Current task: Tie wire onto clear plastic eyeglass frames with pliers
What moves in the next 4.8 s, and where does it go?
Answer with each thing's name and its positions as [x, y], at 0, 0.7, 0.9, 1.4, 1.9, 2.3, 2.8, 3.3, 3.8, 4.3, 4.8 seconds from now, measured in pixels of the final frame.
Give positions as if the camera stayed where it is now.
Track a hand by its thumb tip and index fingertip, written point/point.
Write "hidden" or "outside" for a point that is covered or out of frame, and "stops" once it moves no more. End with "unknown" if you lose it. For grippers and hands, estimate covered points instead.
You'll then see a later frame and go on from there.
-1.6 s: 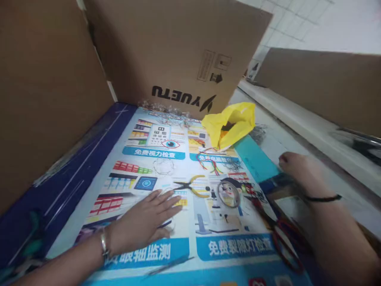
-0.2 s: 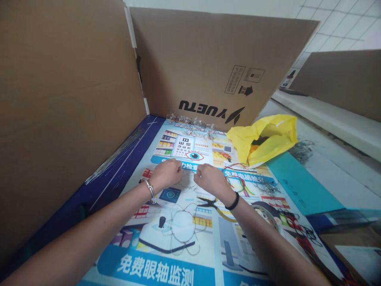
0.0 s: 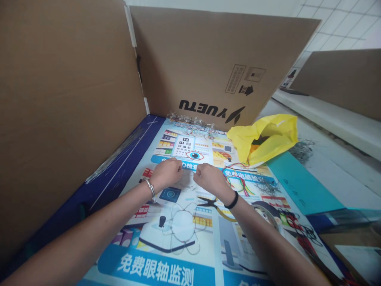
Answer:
thin silver wire piece: [189, 171] [189, 166] [189, 166] [188, 163] [188, 161] [189, 162] [191, 166] [190, 164] [190, 164] [189, 163] [187, 161]
left hand: [179, 169]/[179, 173] [181, 164]/[180, 167] [181, 163]/[179, 167] [180, 160]/[180, 163] [179, 159]/[178, 162] [174, 161]/[184, 162] [183, 172]/[184, 178] [184, 171]/[182, 176] [184, 172]/[183, 175] [181, 172]/[183, 173] [177, 173]/[180, 167]
right hand: [198, 174]/[199, 176] [199, 170]/[199, 172] [198, 171]/[199, 174] [197, 168]/[198, 171] [196, 166]/[197, 168] [195, 166]/[198, 168] [193, 166]/[197, 166] [193, 166]/[196, 165] [191, 166]/[196, 167] [195, 164]/[195, 167] [190, 165]/[193, 163]

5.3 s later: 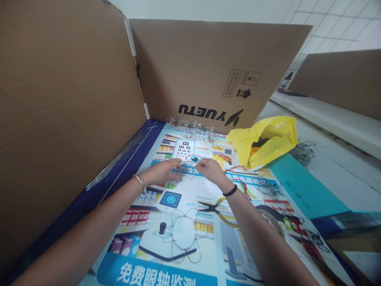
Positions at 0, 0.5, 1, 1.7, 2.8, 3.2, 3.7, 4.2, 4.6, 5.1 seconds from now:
flower-shaped wire frame: [184, 232] [184, 232] [184, 232] [182, 228] [187, 209] [189, 204] stops
left hand: [178, 179]/[181, 171] [162, 192]/[169, 188] [149, 256]/[158, 250] [164, 232]/[161, 235] [180, 233]/[176, 231] [180, 250]/[176, 257] [178, 273]/[184, 270] outside/[196, 281] outside outside
right hand: [195, 168]/[198, 167] [206, 180]/[207, 183] [214, 233]/[208, 223] [202, 233]/[199, 229] outside outside [221, 284]/outside [225, 266]/[226, 274] [217, 259]/[205, 254] [216, 261]/[211, 265]

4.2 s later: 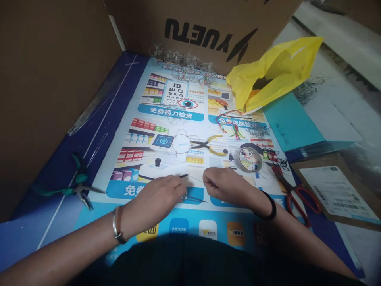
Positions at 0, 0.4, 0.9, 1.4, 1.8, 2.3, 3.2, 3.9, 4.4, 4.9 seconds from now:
thin silver wire piece: [194, 202] [194, 202] [190, 197] [186, 186] [181, 176] [178, 173] [179, 165] [174, 164] stops
left hand: [180, 196]/[188, 191] [175, 196]/[181, 198] [170, 196]/[175, 202] [175, 184]/[181, 181] [170, 177]/[172, 180] [173, 176]/[172, 178] [165, 172]/[172, 172] [169, 165]/[170, 170] [166, 168]/[170, 174] [166, 167]/[168, 174]
right hand: [211, 182]/[211, 186] [205, 178]/[195, 176] [204, 179]/[200, 181] [195, 180]/[195, 185] [188, 177]/[187, 179] [185, 176]/[184, 175] [187, 169]/[180, 172] [175, 164]/[177, 165] [178, 168]/[176, 170] [180, 168]/[176, 170]

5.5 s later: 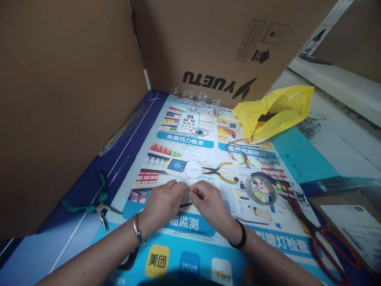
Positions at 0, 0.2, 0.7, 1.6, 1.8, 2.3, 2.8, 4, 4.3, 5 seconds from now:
thin silver wire piece: [188, 189] [187, 188] [185, 186] [183, 194] [182, 194] [182, 195] [184, 193] [184, 194] [181, 195] [181, 195]
left hand: [180, 191]/[180, 197] [180, 191]/[180, 197] [180, 188]/[180, 195] [175, 199]/[183, 187] [176, 198]/[179, 190] [176, 193]/[177, 192] [178, 197]/[186, 189] [178, 197]/[182, 189] [173, 190]/[177, 186] [174, 195]/[179, 190]
right hand: [195, 193]/[191, 197] [192, 192]/[190, 196] [191, 191]/[188, 193] [194, 203]/[190, 201] [199, 235]/[198, 224] [209, 242]/[202, 235] [206, 221]/[202, 224] [201, 206]/[195, 203] [205, 241]/[205, 237] [209, 233]/[206, 238]

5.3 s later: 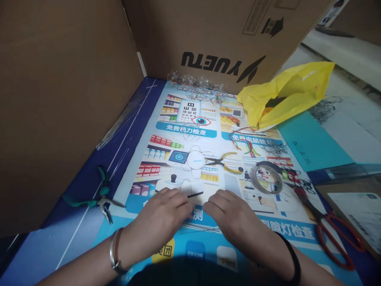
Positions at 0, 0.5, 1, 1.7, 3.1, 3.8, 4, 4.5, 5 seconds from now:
thin silver wire piece: hidden hidden hidden hidden hidden hidden hidden [195, 226] [197, 219]
left hand: [189, 212]/[195, 212] [180, 202]/[183, 204] [173, 200]/[178, 202] [175, 183]/[180, 183] [165, 171]/[169, 172] [159, 173]/[161, 174] [161, 173]/[162, 176] [164, 179]/[164, 182] [189, 217]/[191, 218]
right hand: [211, 210]/[208, 215] [195, 200]/[194, 203] [193, 193]/[192, 198] [186, 186]/[185, 187] [200, 210]/[199, 210] [215, 229]/[209, 230] [216, 230]/[210, 234] [215, 234]/[212, 240] [214, 221]/[210, 229]

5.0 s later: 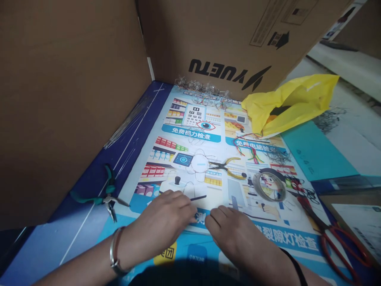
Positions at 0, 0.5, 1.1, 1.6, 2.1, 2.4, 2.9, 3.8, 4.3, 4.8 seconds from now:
thin silver wire piece: [201, 222] [197, 211] [174, 172] [163, 165] [162, 163] [164, 162] [166, 163] [167, 162] stops
left hand: [193, 219]/[195, 220] [185, 215]/[190, 217] [164, 175]/[171, 176] [155, 163]/[163, 164] [158, 160]/[161, 161] [157, 161]/[162, 161] [162, 164]/[166, 165] [161, 163]/[166, 166] [162, 162]/[165, 165] [161, 159]/[164, 162]
right hand: [217, 225]/[213, 233] [206, 214]/[204, 219] [181, 175]/[178, 181] [170, 167]/[166, 168] [167, 166]/[167, 168] [168, 167]/[166, 167] [171, 163]/[168, 166] [172, 161]/[171, 164] [172, 160]/[170, 162] [176, 154]/[174, 151]

